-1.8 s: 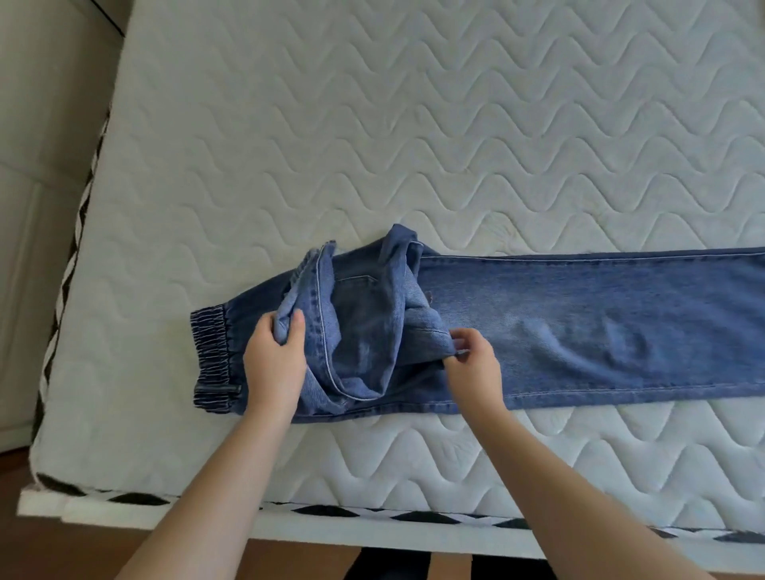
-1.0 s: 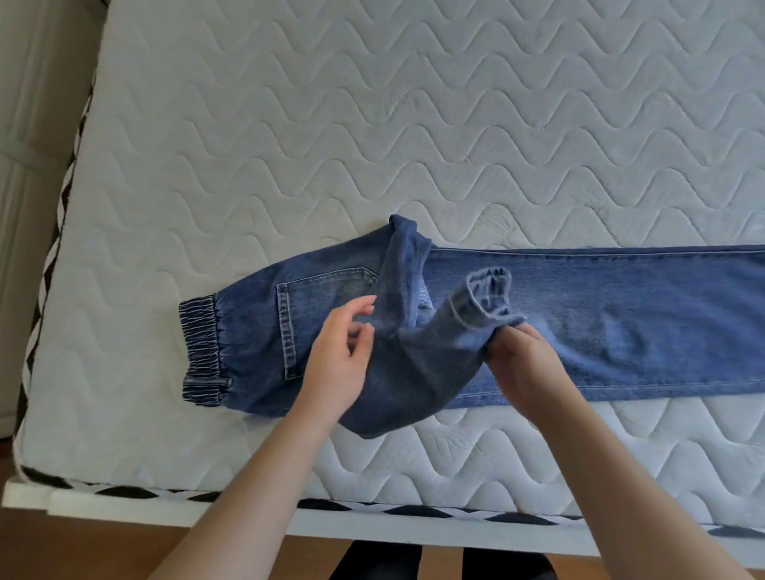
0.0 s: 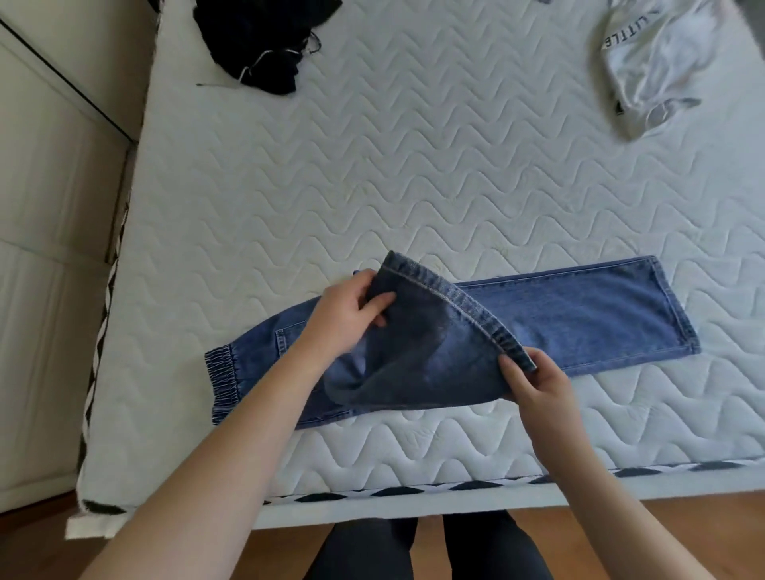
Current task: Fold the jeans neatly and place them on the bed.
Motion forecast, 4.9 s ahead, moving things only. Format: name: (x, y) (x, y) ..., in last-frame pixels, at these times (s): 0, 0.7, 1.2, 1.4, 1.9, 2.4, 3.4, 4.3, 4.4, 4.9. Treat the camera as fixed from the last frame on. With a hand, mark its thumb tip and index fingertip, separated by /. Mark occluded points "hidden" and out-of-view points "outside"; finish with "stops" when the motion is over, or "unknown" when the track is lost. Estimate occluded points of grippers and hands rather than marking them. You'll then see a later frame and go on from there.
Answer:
blue denim jeans: (442, 341) (547, 371) (655, 321) (643, 321) (566, 340) (585, 347) (534, 340) (455, 349) stops
left hand: (389, 295)/(384, 297) (584, 255)/(597, 257) (725, 237)/(729, 241) (708, 251)/(711, 253) (632, 268)/(622, 265) (673, 281)/(672, 277) (535, 313)/(535, 303) (405, 300)/(400, 282) (407, 293)/(404, 279) (401, 281)/(385, 281)
right hand: (501, 356)/(498, 357) (750, 391)/(750, 401) outside outside (684, 337)/(692, 348) (700, 355)/(714, 364) (686, 354)/(718, 351) (455, 302)/(457, 294) (454, 299)/(457, 296) (453, 286)/(462, 279)

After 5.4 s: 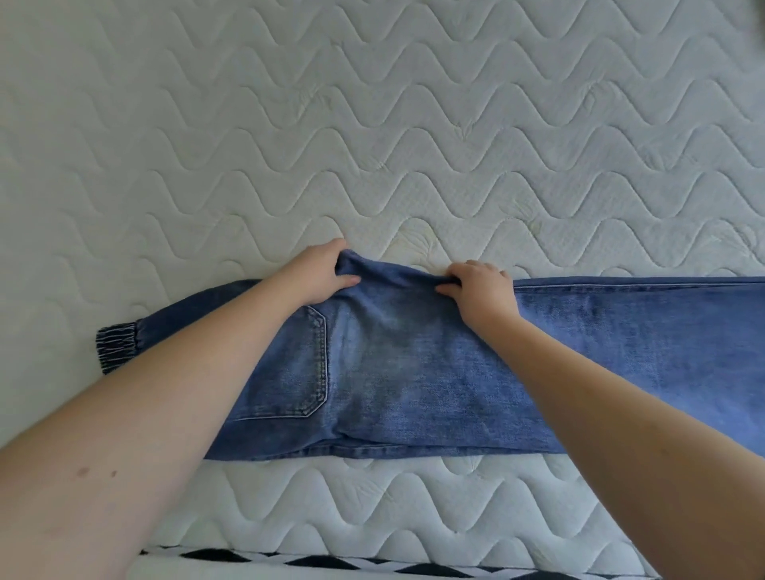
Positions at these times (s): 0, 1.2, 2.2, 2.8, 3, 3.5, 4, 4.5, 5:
blue denim jeans: (430, 365) (445, 362) (445, 362) (433, 353) (435, 350) (433, 348) (447, 358) stops
left hand: (360, 278)/(346, 262) (355, 372)/(350, 326) (358, 342)/(352, 299) (306, 446)/(303, 413) (274, 441)/(295, 411) (276, 455)/(278, 427) (377, 345)/(363, 299) (380, 347)/(365, 307) (545, 333)/(542, 299)
right hand: (439, 280)/(447, 279) (416, 350)/(424, 309) (530, 317)/(550, 278) (392, 440)/(388, 422) (416, 432)/(399, 412) (418, 427)/(413, 424) (425, 390)/(436, 349) (488, 352)/(498, 313) (638, 364)/(637, 331)

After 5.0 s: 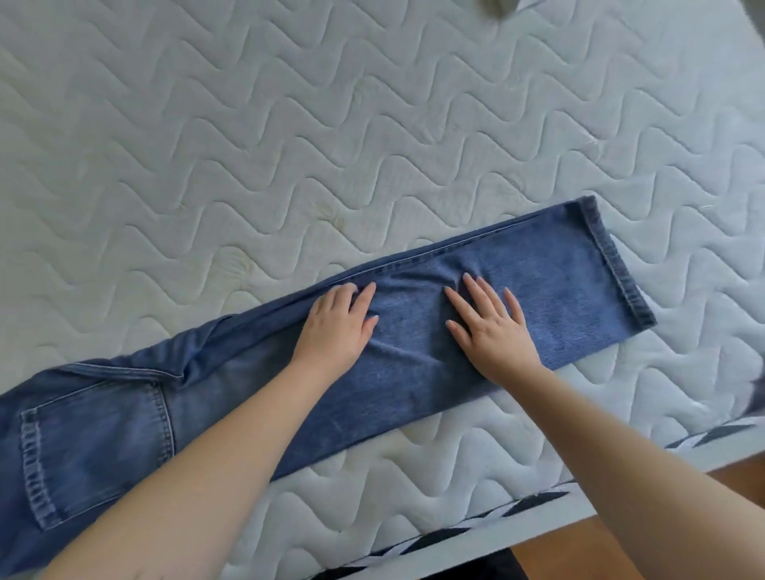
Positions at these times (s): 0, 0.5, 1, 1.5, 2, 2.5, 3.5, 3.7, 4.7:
blue denim jeans: (341, 365) (376, 358) (414, 350) (417, 349) (273, 402) (207, 409) (195, 418) (185, 425) (185, 425)
left hand: (370, 318)/(363, 287) (486, 259)/(468, 241) (535, 237)/(530, 202) (537, 207)/(559, 202) (284, 236)/(313, 249) (207, 331)/(190, 306) (197, 398)/(188, 358) (215, 377)/(202, 347) (134, 412)/(119, 374)
right hand: (452, 319)/(452, 289) (612, 301)/(639, 290) (613, 305)/(628, 307) (605, 327)/(607, 319) (361, 402)/(378, 396) (220, 452)/(233, 442) (390, 343)/(414, 310) (386, 343)/(406, 291) (239, 362)/(235, 331)

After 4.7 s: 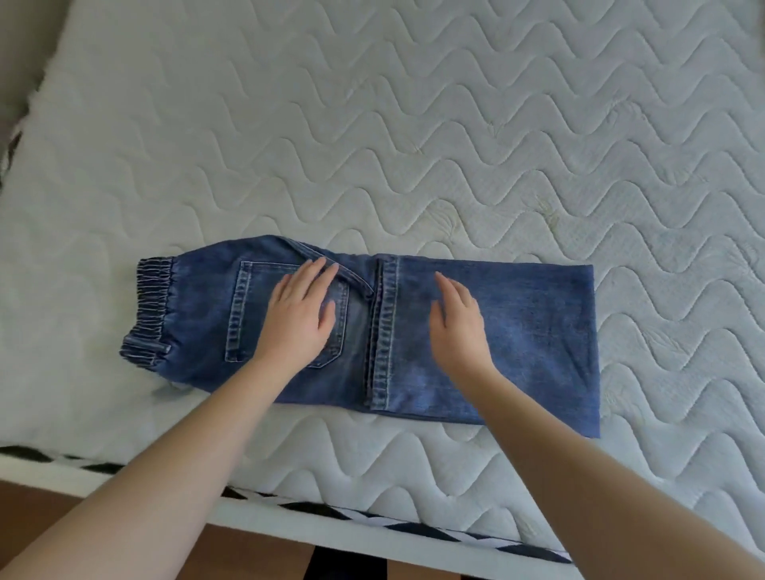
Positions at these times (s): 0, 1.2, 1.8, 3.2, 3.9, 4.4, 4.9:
blue denim jeans: (371, 335) (320, 336) (486, 348) (481, 345) (475, 346) (477, 342) (471, 341)
left hand: (328, 302)/(330, 266) (191, 343)/(205, 304) (516, 336)/(516, 317) (484, 272)/(451, 280) (460, 280)/(456, 251) (395, 295)/(377, 258) (389, 339)/(379, 312)
right hand: (437, 301)/(438, 273) (413, 258)/(387, 267) (547, 259)/(486, 268) (564, 331)/(586, 305) (545, 323)/(585, 316) (543, 321)/(570, 328) (546, 340)/(561, 327)

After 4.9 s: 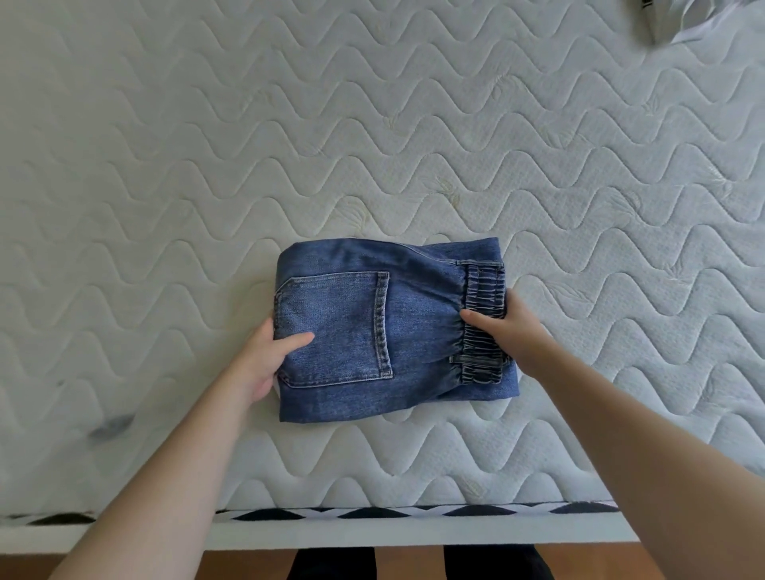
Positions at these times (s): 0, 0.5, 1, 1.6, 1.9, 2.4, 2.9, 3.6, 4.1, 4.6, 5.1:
blue denim jeans: (392, 326) (438, 389) (631, 499) outside outside hidden hidden hidden hidden hidden hidden
left hand: (315, 339)/(306, 315) (329, 401)/(318, 360) (404, 501)/(374, 411) outside/(511, 541) unknown
right hand: (459, 312)/(476, 298) (557, 395)/(568, 353) outside outside unknown

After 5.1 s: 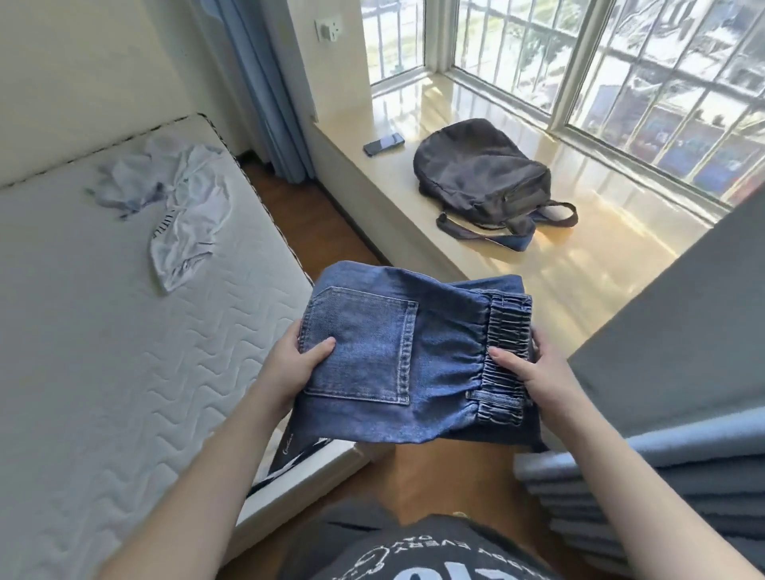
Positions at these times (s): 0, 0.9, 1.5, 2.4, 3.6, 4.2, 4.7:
blue denim jeans: (416, 355) (245, 287) (220, 247) (235, 271) (242, 285) stops
left hand: (334, 340)/(328, 320) (181, 314)/(165, 304) (168, 279)/(153, 273) (196, 287)/(187, 284) (220, 284)/(208, 277) (224, 307)/(211, 303) (225, 305)/(211, 302)
right hand: (489, 351)/(504, 319) (295, 255)/(299, 238) (256, 217)/(263, 206) (261, 256)/(267, 250) (241, 265)/(237, 249) (255, 275)/(259, 258) (255, 277)/(258, 260)

